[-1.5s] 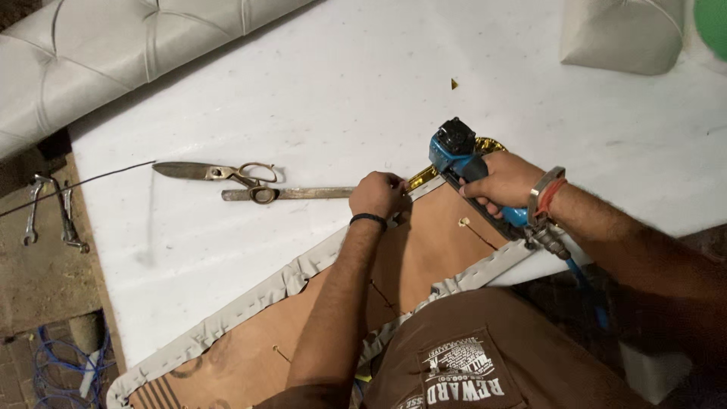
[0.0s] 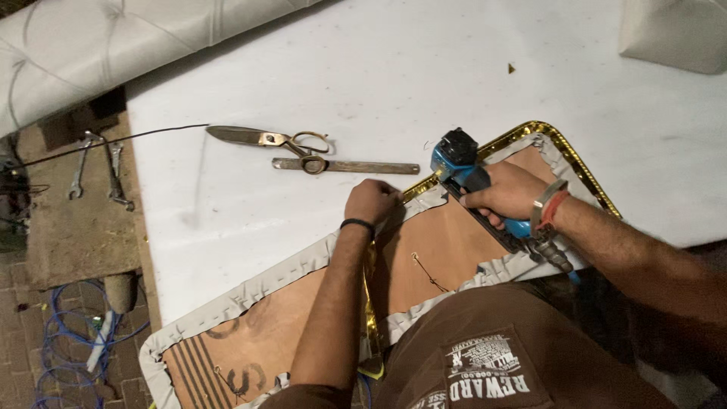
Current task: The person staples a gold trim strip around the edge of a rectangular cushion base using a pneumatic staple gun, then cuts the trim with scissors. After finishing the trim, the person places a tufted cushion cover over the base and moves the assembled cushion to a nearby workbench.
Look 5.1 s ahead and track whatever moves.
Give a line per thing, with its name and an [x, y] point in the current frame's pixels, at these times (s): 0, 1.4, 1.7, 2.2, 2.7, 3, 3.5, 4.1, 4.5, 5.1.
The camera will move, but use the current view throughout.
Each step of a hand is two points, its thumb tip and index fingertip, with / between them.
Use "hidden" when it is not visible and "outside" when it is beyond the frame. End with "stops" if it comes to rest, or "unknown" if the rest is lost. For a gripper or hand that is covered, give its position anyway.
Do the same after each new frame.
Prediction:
blue pneumatic staple gun: [477, 185] [511, 206] [536, 188] [492, 181] [411, 202] [430, 222] [443, 213] [408, 211] stops
gold trim strip: [418, 189] [410, 185] [420, 169] [382, 167] [351, 186] [357, 182] [374, 191] [354, 193] [342, 195] [341, 194]
rectangular cushion base: [381, 270] [404, 251] [419, 238] [391, 242] stops
left hand: [404, 194]/[398, 195] [396, 198]/[375, 206] [392, 182]/[387, 178] [180, 371]/[167, 362] [105, 339]/[112, 337] [144, 255]/[142, 248] [342, 203]/[339, 204] [281, 235]/[283, 232] [192, 271]/[193, 268] [97, 327]/[95, 322]
right hand: [464, 203]/[470, 204] [498, 226]/[507, 222] [521, 201]/[523, 181] [479, 197]/[483, 193] [411, 217]/[424, 215] [425, 239]/[441, 231] [433, 229]/[461, 208] [304, 215]/[309, 211] [309, 205]/[315, 206] [312, 206]/[316, 206]

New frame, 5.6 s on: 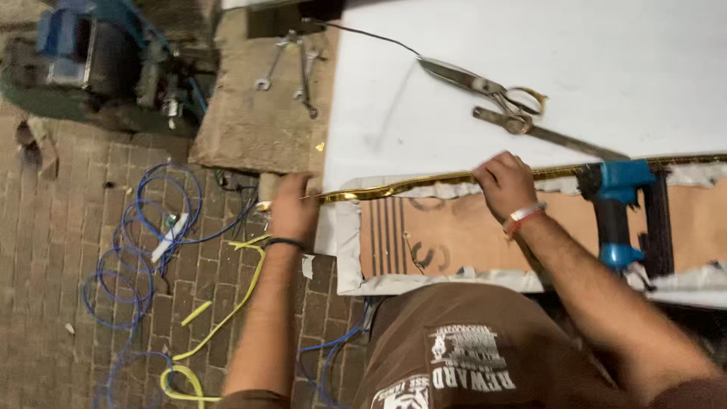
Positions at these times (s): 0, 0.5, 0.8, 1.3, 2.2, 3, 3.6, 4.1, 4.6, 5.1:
blue pneumatic staple gun: [622, 208] [623, 217] [648, 222] outside [699, 201] [636, 195] [568, 196] [514, 196] [473, 190] [430, 185]
gold trim strip: [551, 172] [555, 183] [586, 182] [624, 181] [590, 183] [544, 182] [499, 181] [544, 173] [532, 171] [536, 167]
left hand: [315, 193]/[311, 177] [532, 184]/[530, 174] [572, 181]/[564, 179] [607, 179]/[597, 180] [561, 182]/[555, 184] [511, 184]/[506, 183] [459, 181]/[458, 182] [442, 183]/[440, 184] [412, 179]/[412, 179] [383, 176]/[377, 177]
right hand: [477, 170]/[479, 173] [581, 234]/[637, 208] [616, 233]/[655, 210] [719, 214]/[724, 222] [662, 211]/[672, 226] [599, 205]/[606, 217] [539, 207]/[551, 218] [495, 208]/[508, 219] [461, 207]/[478, 209] [425, 203]/[441, 208]

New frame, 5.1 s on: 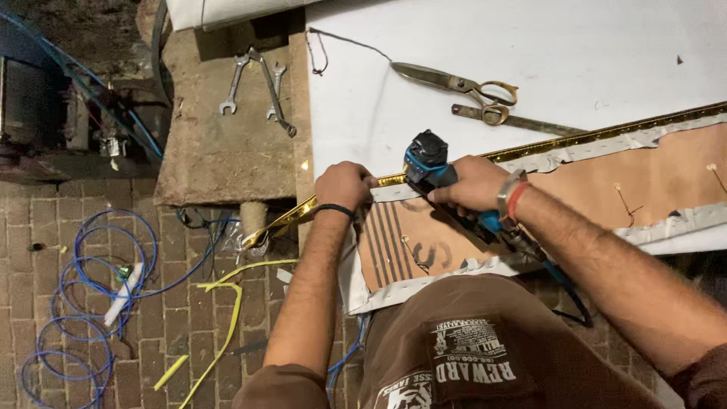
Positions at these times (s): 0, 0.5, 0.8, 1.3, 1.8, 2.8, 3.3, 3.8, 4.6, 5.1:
blue pneumatic staple gun: [444, 180] [410, 180] [382, 184] [466, 184] [576, 192] [576, 185] stops
gold trim strip: [523, 150] [519, 148] [517, 147] [507, 149] [552, 137] [535, 132] [525, 141] [528, 137] [513, 136] [512, 134]
large brass-handled scissors: [460, 84] [460, 84] [460, 84] [460, 84] [460, 84] [445, 105] [409, 217] [393, 202] [376, 197] [373, 198]
left hand: [375, 181]/[368, 183] [351, 184]/[347, 184] [347, 183]/[342, 186] [343, 180]/[338, 187] [376, 172]/[373, 177] [344, 160]/[338, 170] [362, 161]/[356, 179] [362, 167]/[358, 172] [349, 178]/[346, 181] [337, 185]/[336, 190]
right hand: [429, 200]/[444, 202] [401, 201]/[417, 203] [377, 205]/[396, 208] [469, 210]/[470, 174] [558, 213]/[573, 178] [465, 136]/[459, 154] [427, 250]/[420, 273] [392, 221]/[396, 242] [378, 223]/[388, 237] [378, 229]/[381, 231]

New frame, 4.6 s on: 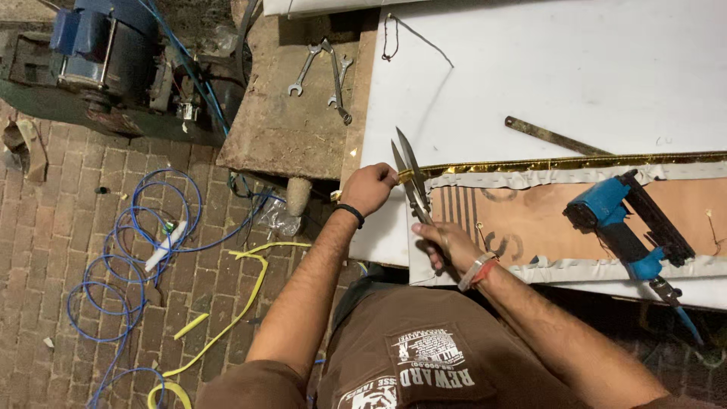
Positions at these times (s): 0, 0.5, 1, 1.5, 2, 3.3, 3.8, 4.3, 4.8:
blue pneumatic staple gun: [624, 225] [624, 225] [624, 225] [624, 225] [624, 225] [624, 225] [624, 225] [626, 219] [567, 211]
gold trim strip: [568, 164] [567, 161] [563, 161] [565, 163] [573, 163] [570, 167] [573, 165] [577, 166] [594, 166]
large brass-handled scissors: [419, 199] [416, 200] [398, 209] [418, 235] [435, 201] [464, 225] [497, 107] [481, 88] [481, 88]
left hand: [395, 177]/[391, 180] [383, 181]/[381, 186] [374, 189]/[371, 191] [361, 190]/[364, 193] [357, 175]/[362, 182] [350, 184]/[346, 181] [415, 173]/[413, 174] [419, 175]/[417, 179] [427, 174]/[420, 181]
right hand: [417, 224]/[423, 240] [416, 230]/[417, 233] [403, 237]/[414, 253] [434, 260]/[433, 271] [455, 210]/[436, 236] [481, 252]/[489, 275] [474, 126]/[478, 143] [581, 227]/[618, 207] [549, 225]/[563, 209]

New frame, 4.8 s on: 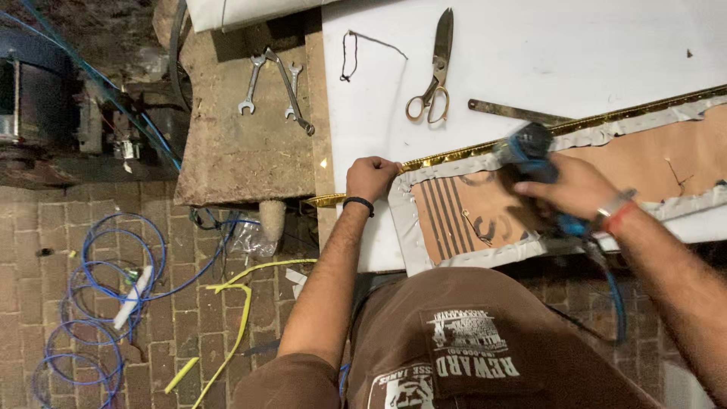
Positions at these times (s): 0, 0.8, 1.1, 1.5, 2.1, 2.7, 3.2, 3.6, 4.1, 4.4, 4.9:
blue pneumatic staple gun: [542, 176] [441, 157] [426, 160] [423, 155] [419, 156] [410, 158] [406, 155] [410, 150] [411, 154] [415, 153] [411, 160]
gold trim strip: [557, 128] [545, 129] [543, 129] [544, 126] [539, 124] [536, 125] [567, 117] [603, 111] [581, 114] [386, 184] [386, 193]
left hand: [399, 165]/[393, 173] [389, 171]/[388, 171] [391, 171]/[385, 178] [386, 178]/[381, 182] [385, 186]/[379, 186] [377, 184]/[378, 183] [379, 182]/[376, 191] [377, 184]/[378, 186] [378, 194]/[376, 198] [382, 194]/[379, 200] [384, 208]/[380, 210]
right hand: [526, 192]/[534, 175] [433, 174]/[442, 179] [420, 177]/[433, 182] [420, 175]/[435, 179] [422, 178]/[428, 178] [419, 174]/[429, 175] [417, 170]/[428, 170] [421, 167]/[433, 166] [421, 169]/[431, 166] [425, 167]/[431, 162] [423, 175]/[426, 164]

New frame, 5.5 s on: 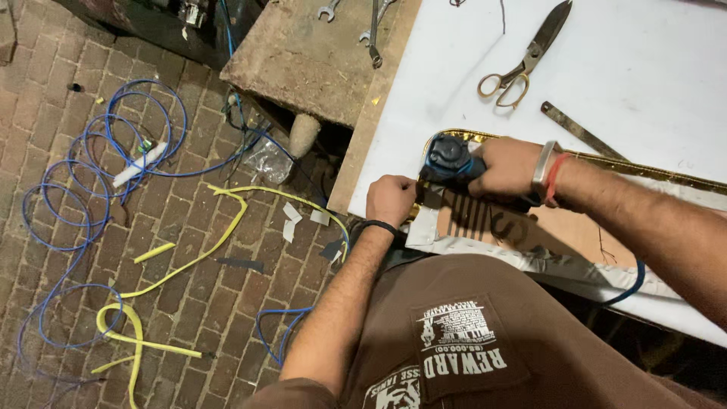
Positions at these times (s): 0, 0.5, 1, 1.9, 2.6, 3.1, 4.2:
blue pneumatic staple gun: [468, 166] [475, 179] [459, 166] [462, 177] [480, 181] [539, 205] [539, 205]
gold trim strip: [613, 165] [594, 165] [577, 156] [575, 153] [566, 149] [625, 161] [553, 144]
large brass-handled scissors: [529, 60] [529, 60] [529, 60] [529, 60] [529, 60] [529, 60] [482, 250]
left hand: [416, 183]/[414, 183] [412, 201]/[406, 205] [404, 202]/[400, 198] [399, 221]/[396, 222] [397, 228]/[397, 228] [396, 230]/[394, 235] [384, 236]/[388, 239]
right hand: [473, 189]/[485, 179] [474, 203]/[483, 192] [462, 190]/[467, 177] [467, 200]/[470, 187] [491, 209]/[488, 165] [518, 123]/[524, 96] [521, 274]/[513, 252]

